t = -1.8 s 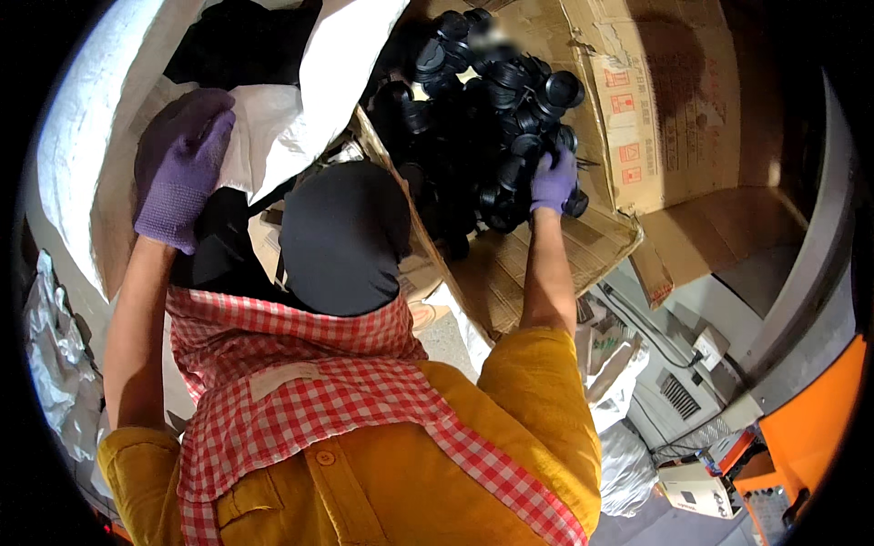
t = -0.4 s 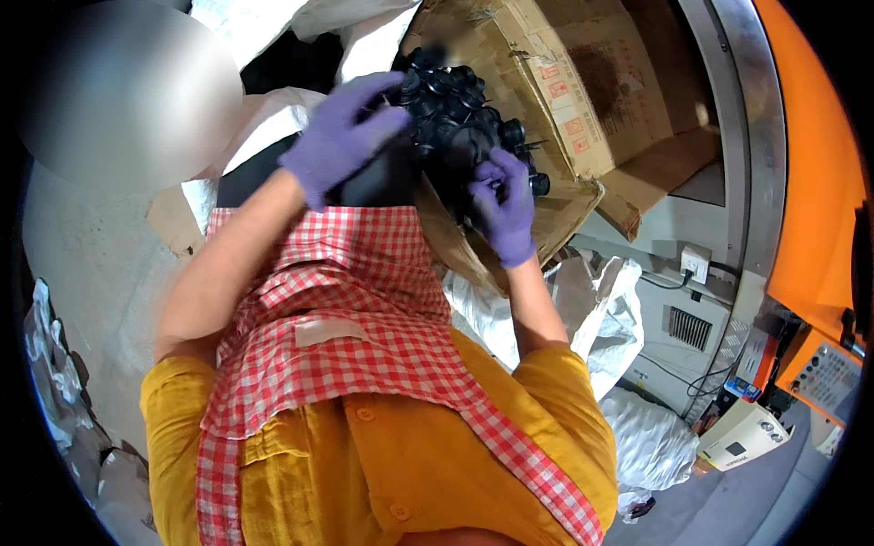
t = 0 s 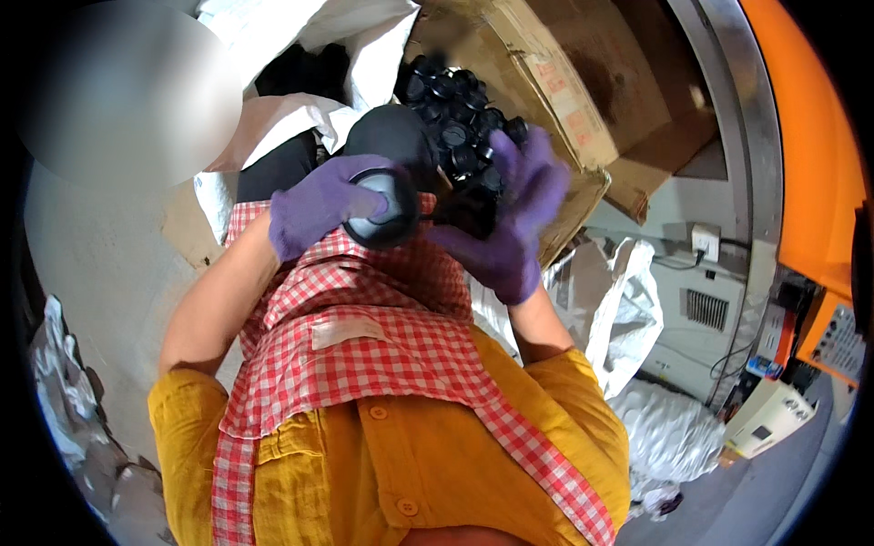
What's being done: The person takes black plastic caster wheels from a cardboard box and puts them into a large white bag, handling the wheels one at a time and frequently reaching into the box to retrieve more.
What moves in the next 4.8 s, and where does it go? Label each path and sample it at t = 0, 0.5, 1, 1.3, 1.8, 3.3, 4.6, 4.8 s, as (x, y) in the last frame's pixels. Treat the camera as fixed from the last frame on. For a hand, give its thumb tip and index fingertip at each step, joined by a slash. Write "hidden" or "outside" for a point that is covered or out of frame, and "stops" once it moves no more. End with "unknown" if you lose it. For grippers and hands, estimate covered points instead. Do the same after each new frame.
black round plastic part: (382, 209) (299, 253) (461, 199) (342, 50) hidden hidden hidden hidden
black round plastic part: hidden hidden hidden hidden (510, 151) (447, 183) hidden hidden
black round plastic part: hidden hidden hidden hidden hidden hidden (478, 177) (424, 205)
black round plastic part: hidden hidden hidden hidden hidden hidden (464, 109) (461, 175)
bunch of thin black plastic sprues: hidden hidden hidden hidden hidden (536, 166) (540, 193) hidden
left hand: (383, 214)/(410, 180) (295, 245)/(320, 204) (443, 200)/(461, 153) (316, 75)/(350, 31) (388, 117)/(388, 81) (449, 188)/(467, 162) (490, 192)/(487, 130) (414, 202)/(437, 159)
right hand: (433, 212)/(469, 152) (474, 285)/(455, 286) (484, 143)/(482, 131) (455, 165)/(458, 155) (504, 161)/(514, 156) (494, 147)/(487, 134) (506, 179)/(503, 164) (475, 207)/(478, 174)

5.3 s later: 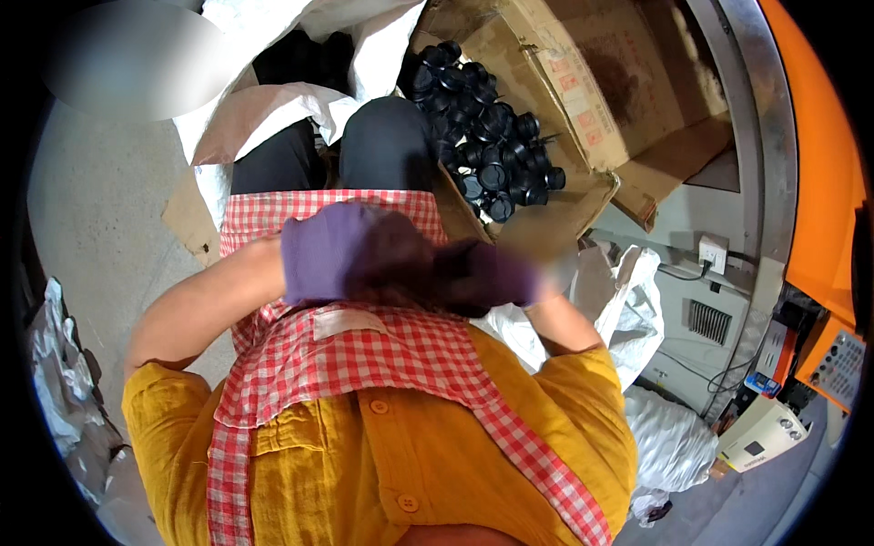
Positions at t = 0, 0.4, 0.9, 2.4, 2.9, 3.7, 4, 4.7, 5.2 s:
black round plastic part: (396, 280) (359, 169) (460, 191) hidden hidden hidden hidden hidden hidden
black round plastic part: (457, 280) (483, 248) (451, 141) hidden hidden hidden hidden hidden hidden
black round plastic part: hidden hidden hidden (435, 179) (376, 258) (399, 298) (418, 271) (454, 219) hidden
black round plastic part: hidden hidden hidden (480, 120) (443, 218) (463, 310) (506, 276) hidden hidden
left hand: (400, 271)/(423, 251) (354, 176)/(383, 112) (445, 187)/(469, 159) (429, 181)/(444, 139) (385, 236)/(404, 223) (403, 296)/(411, 277) (312, 256)/(334, 225) (442, 245)/(473, 208) (345, 95)/(364, 73)
right hand: (427, 293)/(419, 276) (475, 220)/(479, 222) (465, 136)/(463, 120) (449, 209)/(438, 190) (451, 249)/(452, 219) (436, 330)/(404, 299) (495, 296)/(475, 274) (490, 167)/(488, 161) (431, 180)/(435, 176)

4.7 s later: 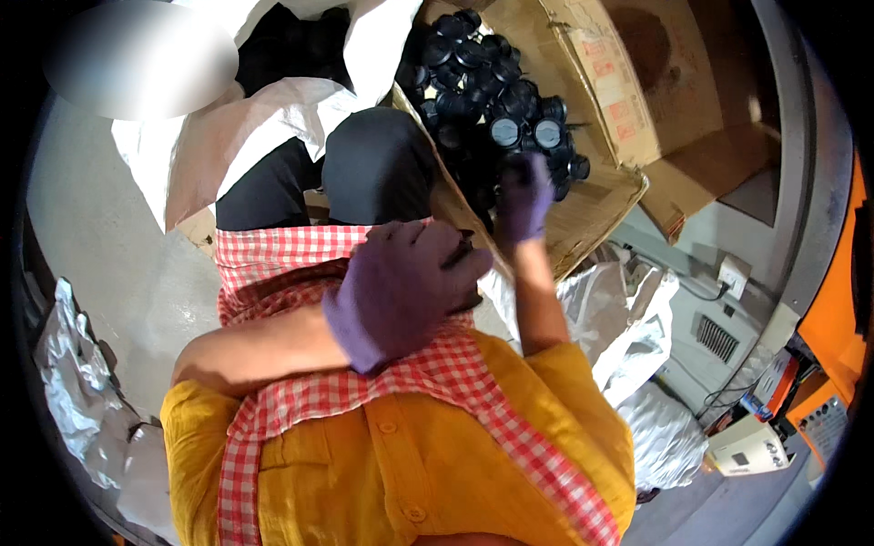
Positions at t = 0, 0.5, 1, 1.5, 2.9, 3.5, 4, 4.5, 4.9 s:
black round plastic part: hidden hidden (449, 144) (430, 213) (382, 294) (439, 240) hidden hidden hidden
left hand: (448, 292)/(484, 258) (337, 101)/(358, 74) (340, 113)/(352, 94) (436, 220)/(457, 155) (378, 293)/(407, 219) (411, 240)/(461, 216) (299, 86)/(310, 56) (313, 87)/(320, 68) (327, 85)/(330, 61)
right hand: (510, 168)/(509, 162) (447, 162)/(451, 156) (450, 175)/(457, 152) (457, 238)/(449, 219) (471, 264)/(472, 244) (544, 179)/(550, 178) (457, 146)/(464, 140) (411, 121)/(421, 111) (464, 126)/(457, 120)

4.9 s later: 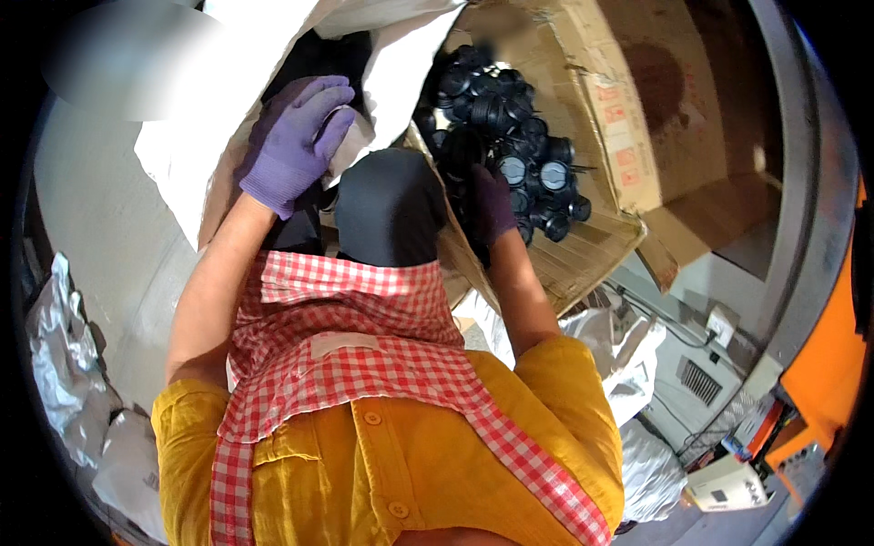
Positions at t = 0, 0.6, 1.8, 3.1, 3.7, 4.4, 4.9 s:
black round plastic part: (462, 153) (391, 266) (471, 311) hidden hidden hidden hidden
black round plastic part: hidden hidden hidden (497, 83) (422, 238) (361, 389) (410, 280)
large white woven bag: (280, 82) (280, 82) (280, 82) (295, 96) (287, 92) stops
bunch of thin black plastic sprues: hidden (521, 308) (539, 253) hidden (496, 297) (511, 271) (522, 251)
left hand: (345, 119)/(350, 94) (384, 267)/(419, 223) (455, 306)/(484, 251) (387, 96)/(384, 66) (415, 240)/(438, 202) (355, 378)/(391, 377) (397, 279)/(435, 246)
right hand: (474, 163)/(467, 156) (498, 285)/(502, 267) (500, 236)/(505, 227) (492, 94)/(490, 101) (456, 275)/(473, 266) (442, 383)/(431, 362) (469, 243)/(470, 226)

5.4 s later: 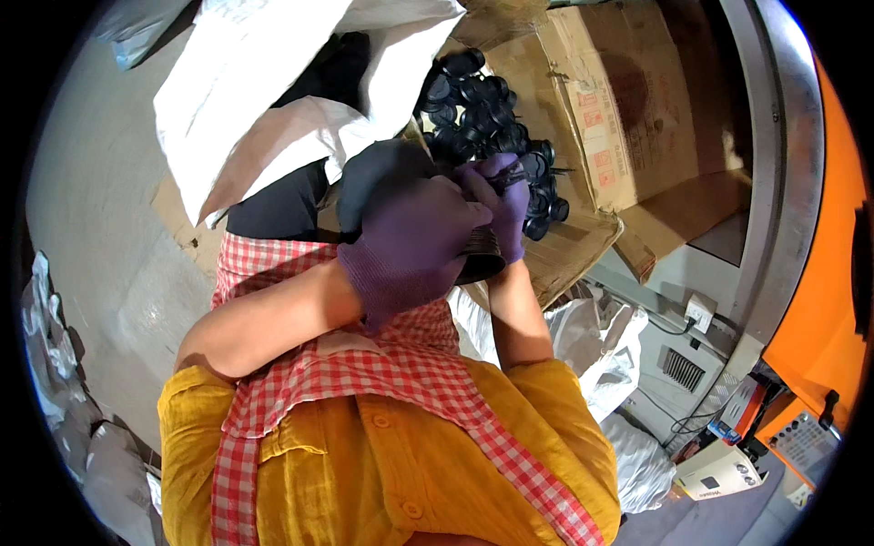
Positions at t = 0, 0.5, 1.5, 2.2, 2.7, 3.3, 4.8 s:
black round plastic part: hidden hidden (486, 66) (410, 283) (382, 353) (435, 299) (345, 75)
large white woven bag: (300, 82) (300, 82) (303, 81) (289, 98) stops
bunch of thin black plastic sprues: (505, 177) hidden hidden (511, 313) (518, 302) (526, 287) (626, 364)
left hand: (460, 256)/(490, 219) (337, 90)/(354, 43) (394, 96)/(407, 68) (404, 290)/(439, 245) (380, 360)/(412, 345) (429, 292)/(461, 267) (342, 74)/(341, 51)
right hand: (467, 174)/(481, 176) (481, 133)/(483, 133) (465, 104)/(463, 105) (468, 293)/(477, 278) (432, 377)/(428, 363) (481, 270)/(478, 266) (619, 357)/(625, 357)

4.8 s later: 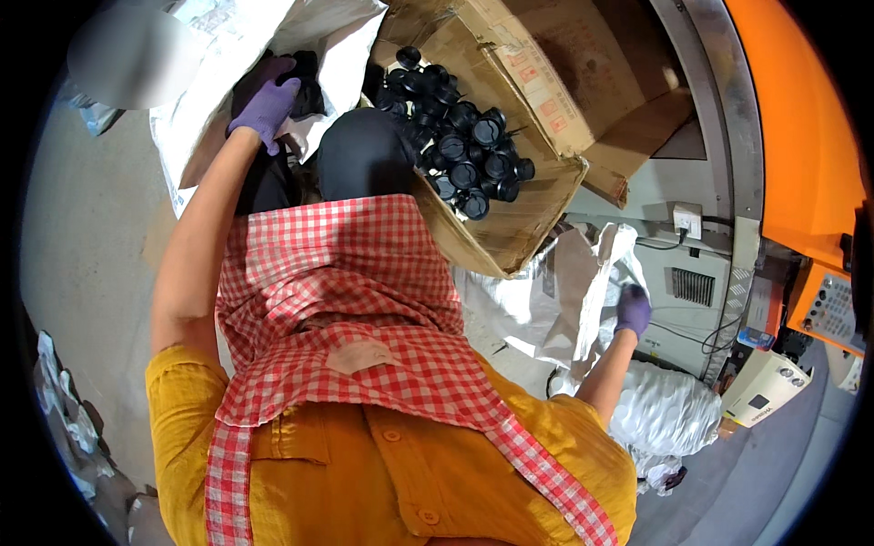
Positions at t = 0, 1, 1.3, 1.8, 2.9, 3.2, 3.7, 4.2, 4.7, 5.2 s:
black round plastic part: hidden hidden hidden (464, 123) (378, 208) (445, 212) (300, 60) hidden hidden hidden
black round plastic part: hidden hidden hidden (503, 83) (468, 236) (465, 222) hidden hidden hidden hidden
black round plastic part: hidden hidden hidden hidden hidden hidden hidden hidden (453, 102) (392, 179)
large white woven bag: (266, 82) (271, 70) (269, 77) (264, 82) (264, 82) (264, 82) (264, 82) (265, 102) (278, 77) (261, 87)
left hand: (295, 80)/(291, 63) (330, 108)/(331, 92) (330, 106)/(332, 91) (412, 93)/(405, 58) (377, 195)/(392, 150) (447, 214)/(468, 187) (299, 84)/(313, 43) (333, 95)/(336, 61) (356, 58)/(354, 50) (386, 181)/(401, 146)
right hand: (624, 285)/(631, 285) (347, 144)/(360, 119) (362, 132)/(364, 118) (457, 135)/(455, 115) (509, 152)/(467, 178) (469, 150)/(445, 137) (423, 137)/(420, 132) (396, 143)/(392, 136) (444, 114)/(461, 104) (449, 176)/(458, 140)

